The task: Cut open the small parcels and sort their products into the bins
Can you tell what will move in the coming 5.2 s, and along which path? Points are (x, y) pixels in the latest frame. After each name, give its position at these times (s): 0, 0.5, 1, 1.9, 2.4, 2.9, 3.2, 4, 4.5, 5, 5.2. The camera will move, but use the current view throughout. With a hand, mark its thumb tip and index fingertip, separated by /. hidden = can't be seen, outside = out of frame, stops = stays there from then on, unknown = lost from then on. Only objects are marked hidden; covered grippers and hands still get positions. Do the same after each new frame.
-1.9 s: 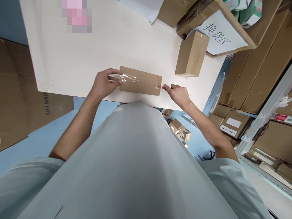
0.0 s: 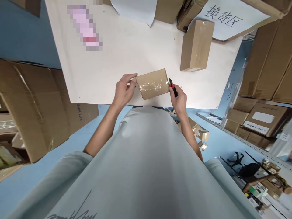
red and black utility knife: (173, 88) (154, 95) (147, 95) (149, 100) (142, 98) (173, 96) (171, 93) (169, 91) (169, 100) (168, 97) (168, 98)
left hand: (138, 82)/(139, 77) (144, 81)/(143, 76) (143, 81)/(143, 76) (142, 80)/(143, 77) (143, 80)/(142, 76) (160, 86)/(160, 77) (170, 88)/(169, 83) (169, 88)/(169, 83) (168, 85)/(168, 84) stops
right hand: (172, 86)/(169, 85) (152, 97)/(152, 89) (145, 96)/(146, 87) (147, 102)/(148, 93) (146, 102)/(140, 95) (172, 98)/(171, 89) (171, 96)/(171, 85) (167, 93)/(171, 86) (169, 103)/(170, 94) (168, 100)/(171, 89) (168, 100)/(171, 91)

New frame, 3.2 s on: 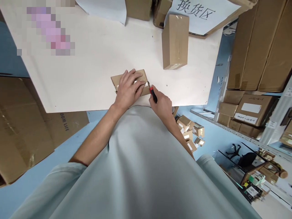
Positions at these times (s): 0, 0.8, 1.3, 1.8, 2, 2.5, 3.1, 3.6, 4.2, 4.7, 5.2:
red and black utility knife: (153, 93) (150, 91) (151, 101) (150, 97) (151, 98) (151, 99) (152, 97) (149, 93) (151, 99) (148, 94) (152, 97)
right hand: (152, 96)/(152, 85) (147, 93)/(152, 86) (150, 104)/(152, 94) (150, 101)/(153, 88) (150, 100)/(154, 90) (151, 100)/(153, 92) (153, 101)/(153, 90) (150, 98)/(151, 85) (151, 104)/(155, 92) (149, 100)/(153, 88) (152, 102)/(156, 92)

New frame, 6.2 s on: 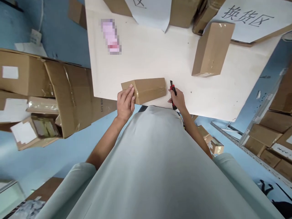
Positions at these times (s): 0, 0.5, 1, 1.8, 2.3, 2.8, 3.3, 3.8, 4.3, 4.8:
small taped cardboard parcel: (145, 91) (155, 89) (161, 89) (158, 87) (158, 87) (161, 86) stops
red and black utility knife: (173, 95) (180, 98) (172, 94) (153, 90) (150, 87) (158, 87) (179, 90) (154, 86) (155, 87) (178, 92)
left hand: (134, 97)/(136, 87) (141, 95)/(139, 84) (147, 91)/(149, 86) (149, 89)/(150, 84) stops
right hand: (170, 89)/(168, 91) (176, 93)/(175, 95) (169, 96)/(170, 91) (150, 90)/(153, 88) (152, 89)/(151, 85) (164, 90)/(159, 86) (182, 93)/(178, 89) (152, 87)/(153, 87) (159, 89)/(157, 87) (185, 95)/(178, 89)

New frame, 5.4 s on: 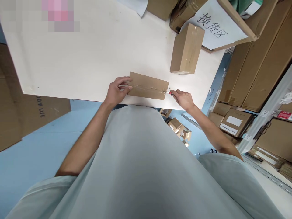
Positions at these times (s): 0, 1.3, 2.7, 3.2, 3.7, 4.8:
small taped cardboard parcel: (148, 86) (138, 78) (138, 81) (139, 81) (140, 82) (139, 79)
red and black utility knife: (172, 94) (151, 89) (127, 93) (126, 90) (132, 104) (157, 85)
left hand: (132, 87)/(132, 80) (125, 85)/(124, 81) (127, 74)/(128, 70) (128, 74)/(128, 70) (125, 73)/(126, 69) (155, 80)/(153, 79)
right hand: (173, 95)/(171, 92) (151, 90)/(149, 82) (124, 95)/(124, 91) (124, 94)/(126, 90) (132, 105)/(133, 100) (158, 88)/(155, 82)

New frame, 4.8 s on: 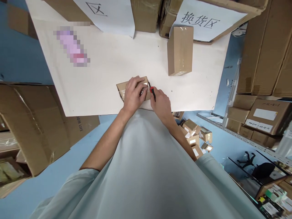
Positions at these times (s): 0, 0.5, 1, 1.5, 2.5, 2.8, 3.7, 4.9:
small taped cardboard parcel: (134, 90) (134, 90) (136, 91) (135, 91) (128, 96) (124, 98) (142, 91) (141, 88)
red and black utility knife: (152, 92) (151, 89) (156, 98) (152, 92) (167, 94) (167, 94) (167, 100) (167, 100)
left hand: (149, 88)/(148, 87) (149, 88)/(149, 86) (149, 88)/(149, 87) (149, 89)/(149, 88) (119, 102)/(118, 90) (108, 107)/(105, 96) (118, 95)/(124, 95) (129, 104)/(127, 102)
right hand: (153, 94)/(151, 89) (153, 95)/(151, 90) (158, 104)/(156, 98) (153, 96)/(152, 89) (166, 95)/(168, 89) (166, 98)/(169, 91) (162, 97)/(160, 98) unknown

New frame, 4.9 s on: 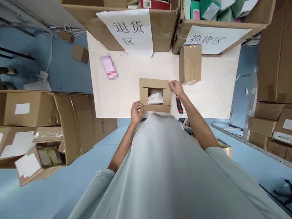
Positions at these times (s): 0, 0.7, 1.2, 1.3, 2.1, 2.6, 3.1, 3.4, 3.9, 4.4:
small taped cardboard parcel: (155, 96) (155, 102) (154, 96) (154, 96) (153, 101) stops
colourful orange product box: hidden hidden hidden (158, 98) (151, 87) (143, 97) (172, 99) (158, 101) (155, 99) (165, 95)
translucent white wrapping sleeve: (156, 97) (158, 101) (157, 96) (157, 97) (144, 88) (131, 97) (133, 93) (146, 96) (149, 102) (156, 107)
left hand: (145, 108)/(143, 106) (158, 103)/(159, 102) (156, 101)/(156, 103) (155, 100)/(155, 101) (132, 88)/(137, 87) (124, 95)/(132, 93) (130, 92)/(131, 89) (143, 97)/(147, 96) (146, 97)/(150, 88) (155, 96)/(156, 91)

